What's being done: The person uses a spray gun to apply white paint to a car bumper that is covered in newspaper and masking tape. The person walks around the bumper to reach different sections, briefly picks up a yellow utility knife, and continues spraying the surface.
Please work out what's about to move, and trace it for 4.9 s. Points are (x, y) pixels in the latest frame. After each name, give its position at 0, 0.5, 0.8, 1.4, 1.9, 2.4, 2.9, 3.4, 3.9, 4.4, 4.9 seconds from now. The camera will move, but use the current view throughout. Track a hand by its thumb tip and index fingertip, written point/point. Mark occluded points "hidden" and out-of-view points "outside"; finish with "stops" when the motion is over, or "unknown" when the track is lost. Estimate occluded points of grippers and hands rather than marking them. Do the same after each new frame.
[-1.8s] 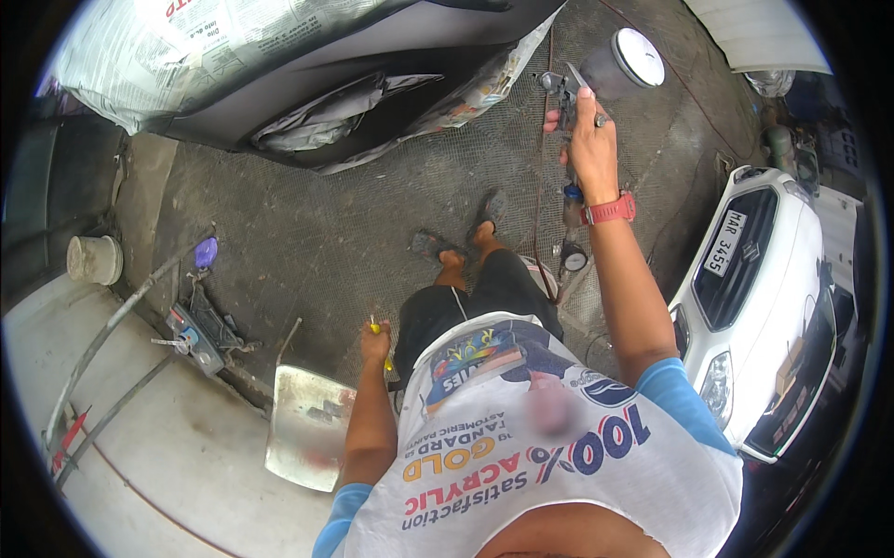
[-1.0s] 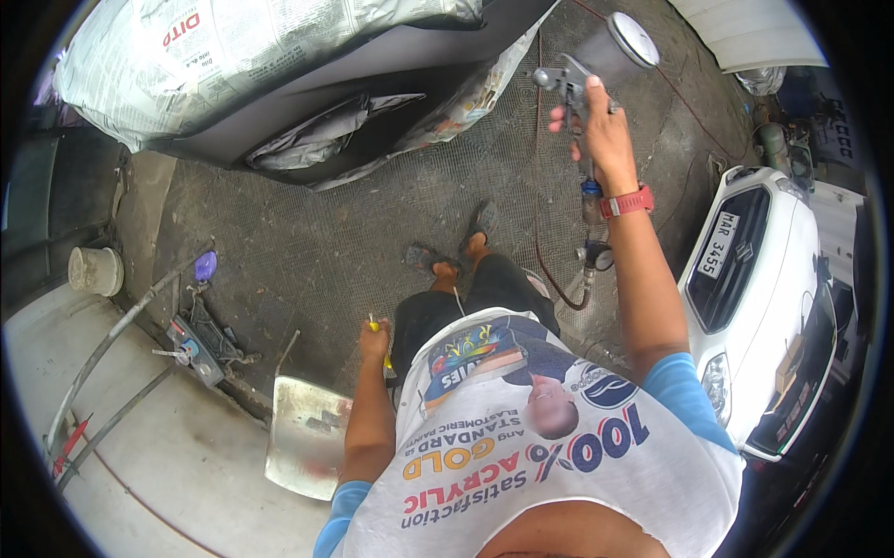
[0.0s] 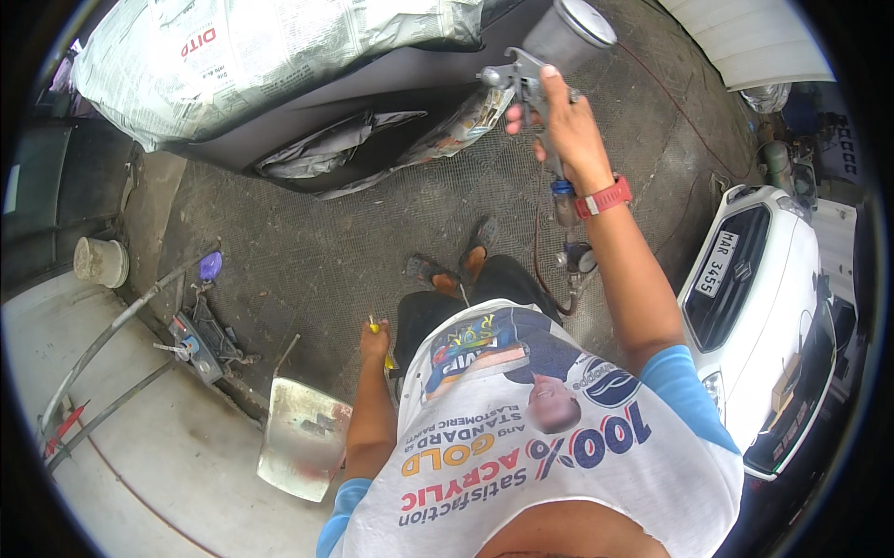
metal spray gun with paint cup: (539, 67) (580, 70) (484, 51) (607, 94) (444, 93) (367, 135) (506, 155) (589, 133) (508, 154) (480, 139) (590, 104)
yellow utility knife: (376, 331) (376, 321) (375, 323) (429, 242) (460, 233) (393, 256) (355, 360) (126, 101) outside (146, 2) outside
left hand: (381, 320)/(374, 324) (383, 311)/(378, 317) (386, 312)/(380, 320) (451, 245)/(443, 242) (471, 217)/(463, 205) (397, 241)/(398, 236) (339, 335)/(350, 338) (140, 111)/(117, 100) outside outside (124, 43)/(97, 61)
right hand: (551, 70)/(521, 89) (576, 77)/(547, 90) (500, 59)/(470, 83) (612, 105)/(584, 110) (439, 115)/(426, 109) (364, 164)/(360, 150) (502, 182)/(488, 158) (583, 151)/(567, 135) (492, 176)/(485, 159) (467, 167)/(460, 145) (590, 119)/(571, 109)

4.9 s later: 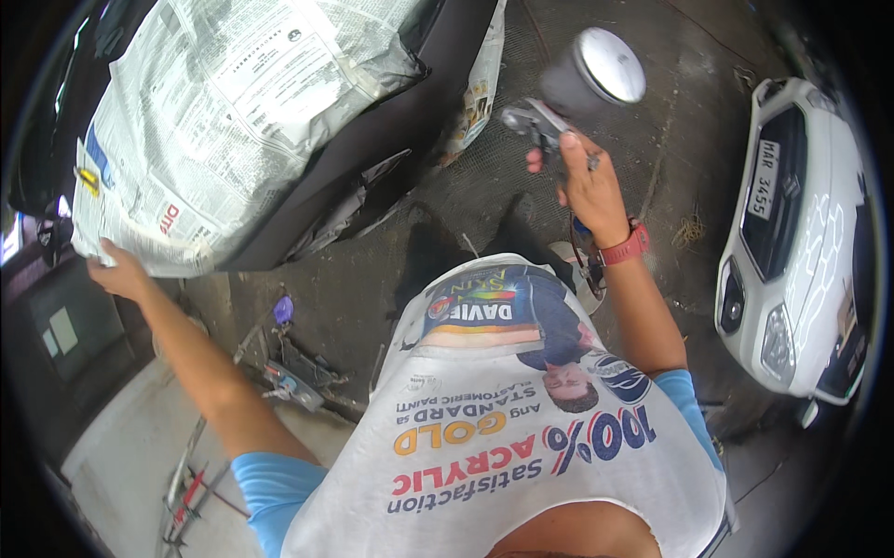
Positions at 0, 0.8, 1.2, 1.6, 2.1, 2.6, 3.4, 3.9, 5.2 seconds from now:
metal spray gun with paint cup: (562, 106) (579, 35) (530, 119) (574, 90) (596, 43) (550, 50) outside outside outside
left hand: (108, 231)/(96, 251) (445, 341)/(434, 341) (429, 307)/(413, 306) (431, 323)/(417, 322) (428, 316)/(414, 315) (441, 327)/(431, 319) (457, 207)/(440, 211) (525, 251)/(515, 258) (601, 248)/(587, 256)
right hand: (564, 133)/(543, 115) (589, 43)/(560, 47) (544, 157)/(517, 134) (575, 122)/(554, 102) (604, 65)/(579, 58) (575, 56)/(540, 70) (614, 8)/(593, 4) outside outside

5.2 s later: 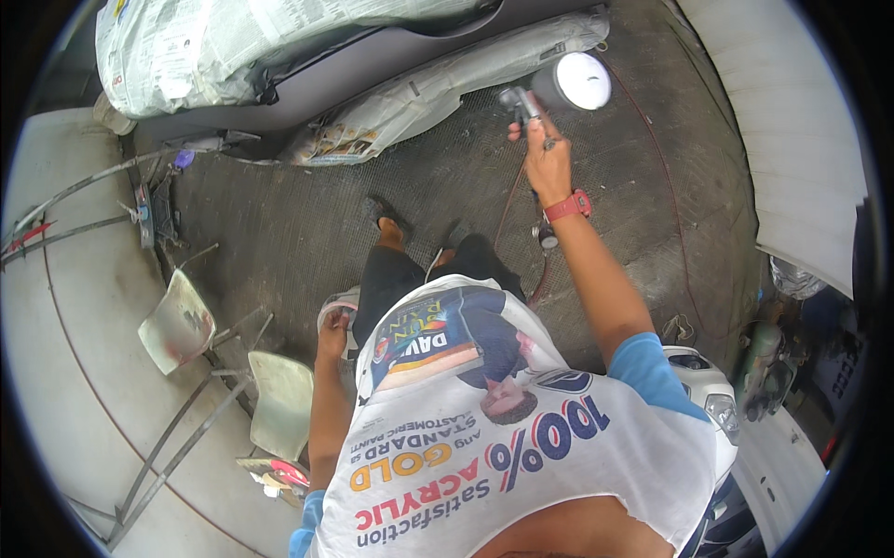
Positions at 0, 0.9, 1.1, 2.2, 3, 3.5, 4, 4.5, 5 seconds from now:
metal spray gun with paint cup: (545, 95) (342, 176) (350, 163) (202, 169) (175, 140) (247, 143) (379, 62) (484, 90) (560, 74)
left hand: (346, 315)/(340, 311) (343, 352)/(339, 346) (350, 361)/(346, 356) (335, 360)/(337, 356) (331, 360)/(334, 357) (334, 349)/(336, 347) (320, 335)/(323, 331) (360, 345)/(362, 343) (387, 324)/(381, 319)
right hand: (533, 118)/(531, 97) (339, 210)/(337, 185) (340, 200)/(342, 172) (189, 174)/(214, 161) (170, 165)/(185, 147) (237, 175)/(256, 155) (364, 80)/(376, 95) (458, 126)/(458, 106) (550, 97)/(536, 88)

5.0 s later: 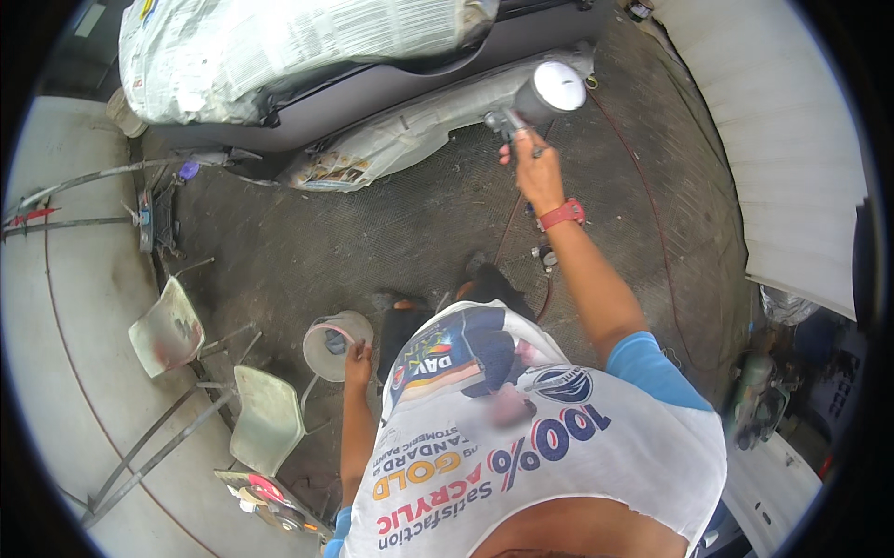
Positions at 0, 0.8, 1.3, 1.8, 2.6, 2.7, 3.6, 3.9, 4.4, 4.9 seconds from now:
metal spray gun with paint cup: (531, 109) (593, 47) (670, 47) (540, 114) (277, 202) (265, 207) (143, 181) (149, 180) (155, 218) (163, 194)
left hand: (368, 345)/(363, 341) (361, 339)/(356, 335) (379, 376)/(374, 378) (363, 349)/(355, 344) (306, 354)/(307, 350) (300, 346)/(301, 340) (206, 237)/(215, 236) (188, 249)/(194, 248) (182, 269)/(194, 259) (177, 310)/(179, 309)
right hand: (520, 131)/(510, 123) (604, 49)/(575, 62) (659, 44)/(644, 54) (542, 131)/(522, 136) (279, 223)/(286, 229) (267, 227)/(276, 232) (140, 203)/(148, 190) (140, 200)/(155, 183) (147, 235)/(158, 216) (155, 210)/(167, 194)

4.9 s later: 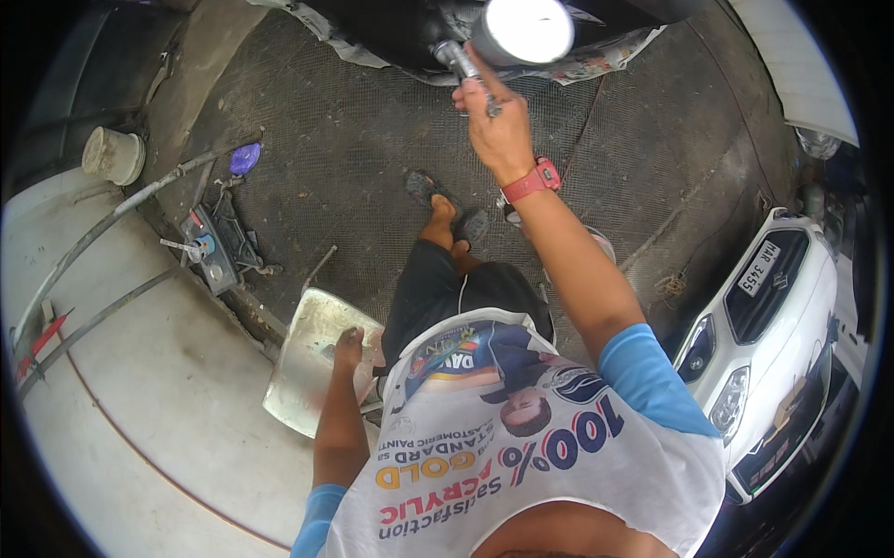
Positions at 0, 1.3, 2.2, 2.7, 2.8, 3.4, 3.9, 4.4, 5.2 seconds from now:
metal spray gun with paint cup: (486, 47) (563, 119) (613, 120) (609, 101) (636, 109) (623, 81) (683, 87) (696, 81) outside
left hand: (363, 326)/(355, 326) (379, 332)/(373, 321) (377, 327)/(371, 317) (371, 312)/(366, 299) (372, 314)/(367, 300) (367, 305)/(361, 292) (359, 285)/(352, 273) (350, 234)/(344, 225) (403, 229)/(394, 219)
right hand: (466, 81)/(467, 56) (542, 127)/(550, 114) (592, 122)/(592, 114) (601, 109)/(586, 103) (626, 111)/(612, 105) (628, 95)/(602, 87) (685, 92)/(657, 87) (690, 84)/(667, 74) outside

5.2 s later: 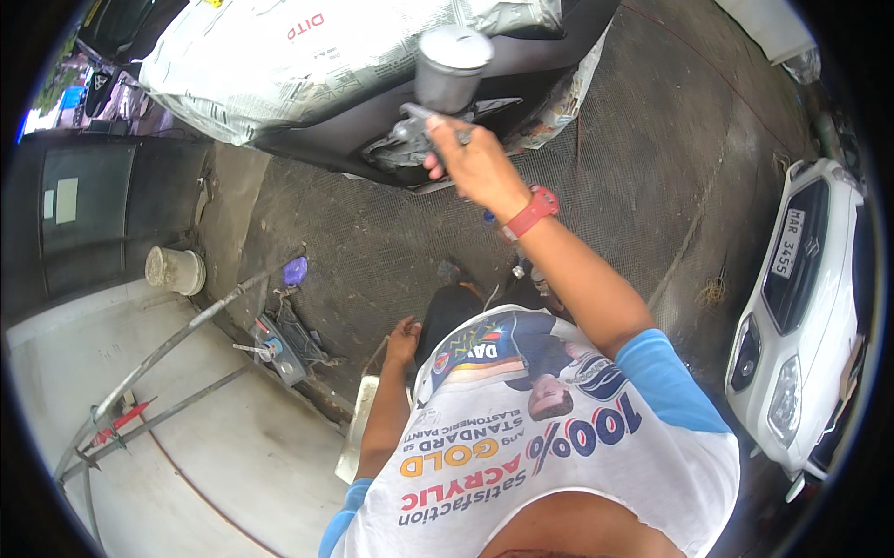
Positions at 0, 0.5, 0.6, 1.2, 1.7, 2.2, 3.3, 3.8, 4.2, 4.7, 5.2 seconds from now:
metal spray gun with paint cup: (436, 103) (547, 69) (492, 86) (302, 174) (310, 189) (276, 188) (400, 235) (367, 222) (478, 231) (575, 132) (644, 109)
left hand: (418, 325)/(412, 317) (409, 334)/(404, 330) (403, 327)/(398, 323) (330, 319)/(331, 316) (339, 308)/(342, 304) (325, 349)/(328, 348) (325, 352)/(326, 350) (317, 325)/(318, 318) (325, 333)/(324, 328) (356, 296)/(354, 288) (400, 326)/(393, 319)
right hand: (435, 122)/(424, 124) (540, 92)/(525, 101) (481, 109)/(476, 108) (293, 205)/(307, 185) (298, 220)/(313, 198) (271, 213)/(286, 196) (379, 245)/(392, 240) (361, 240)/(375, 229) (454, 245)/(468, 231) (570, 151)/(555, 143) (641, 119)/(621, 118)

